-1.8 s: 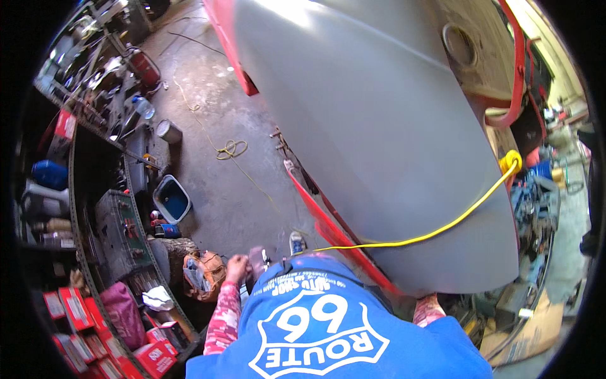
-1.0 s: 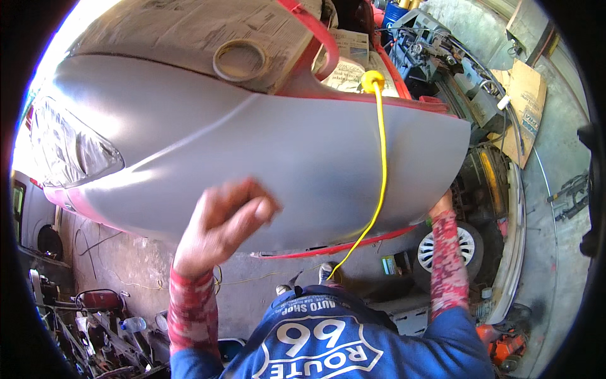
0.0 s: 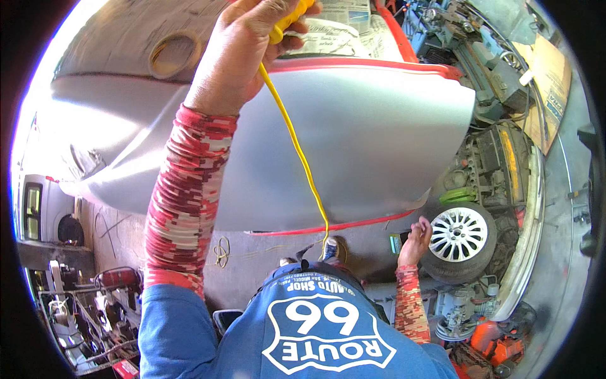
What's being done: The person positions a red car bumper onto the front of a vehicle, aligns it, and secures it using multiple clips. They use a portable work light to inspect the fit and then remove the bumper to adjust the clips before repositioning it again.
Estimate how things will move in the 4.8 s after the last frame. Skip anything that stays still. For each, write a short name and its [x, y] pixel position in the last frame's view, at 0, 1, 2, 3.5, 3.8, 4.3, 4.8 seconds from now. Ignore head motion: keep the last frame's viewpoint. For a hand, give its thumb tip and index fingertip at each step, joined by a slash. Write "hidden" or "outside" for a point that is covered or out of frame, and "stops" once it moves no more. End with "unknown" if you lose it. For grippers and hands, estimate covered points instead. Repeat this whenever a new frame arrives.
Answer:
yellow corded work light: [297, 9] [172, 269] [202, 216] [221, 177] [227, 179] [227, 182] [227, 185]
left hand: outside [155, 291]/[155, 281] [206, 214]/[202, 209] [213, 194]/[211, 189] [217, 194]/[213, 187] [215, 194]/[210, 188] [212, 194]/[207, 183]
right hand: [417, 227]/[420, 220] [268, 306]/[278, 296] [178, 188]/[168, 171] [223, 229]/[221, 225] stops

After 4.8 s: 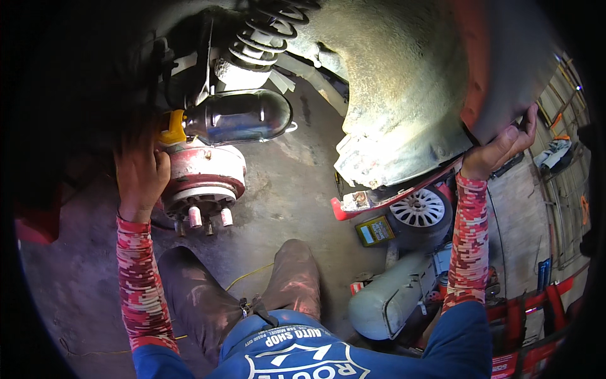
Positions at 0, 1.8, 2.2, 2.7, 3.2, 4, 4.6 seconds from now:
red car bumper: [396, 195] [396, 195] [396, 195] [396, 195] [393, 186] [420, 172] [438, 158]
left hand: [153, 151]/[153, 112] [487, 138]/[495, 135] [485, 116]/[488, 95] [460, 101]/[464, 90] [430, 92]/[445, 78] [443, 77]/[425, 54] [444, 52]/[424, 65]
right hand: [516, 125]/[531, 105] [530, 120]/[533, 103] unknown

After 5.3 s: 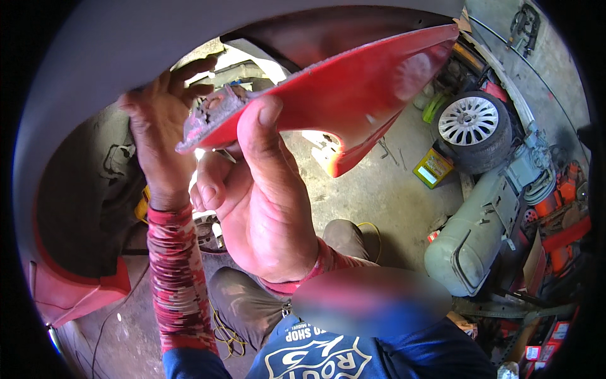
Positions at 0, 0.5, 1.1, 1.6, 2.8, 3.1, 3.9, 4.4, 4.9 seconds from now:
red car bumper: [346, 95] [322, 99] [348, 141] [356, 129] [359, 134] [358, 142] [319, 163] [317, 160] [348, 130]
left hand: [107, 107]/[173, 45] [315, 179]/[312, 178] [343, 133]/[332, 139] [347, 134]/[338, 138] [343, 136]/[333, 133] [342, 134]/[332, 133] [340, 142]/[319, 122] [335, 136]/[316, 121] [343, 175]/[320, 152]
right hand: [282, 99]/[209, 118] [298, 94]/[215, 124] [318, 79]/[239, 124] [345, 47]/[254, 96] [355, 73]/[269, 96] [358, 97]/[277, 127] [357, 98]/[278, 123] [356, 75]/[268, 104] [315, 32]/[231, 70]

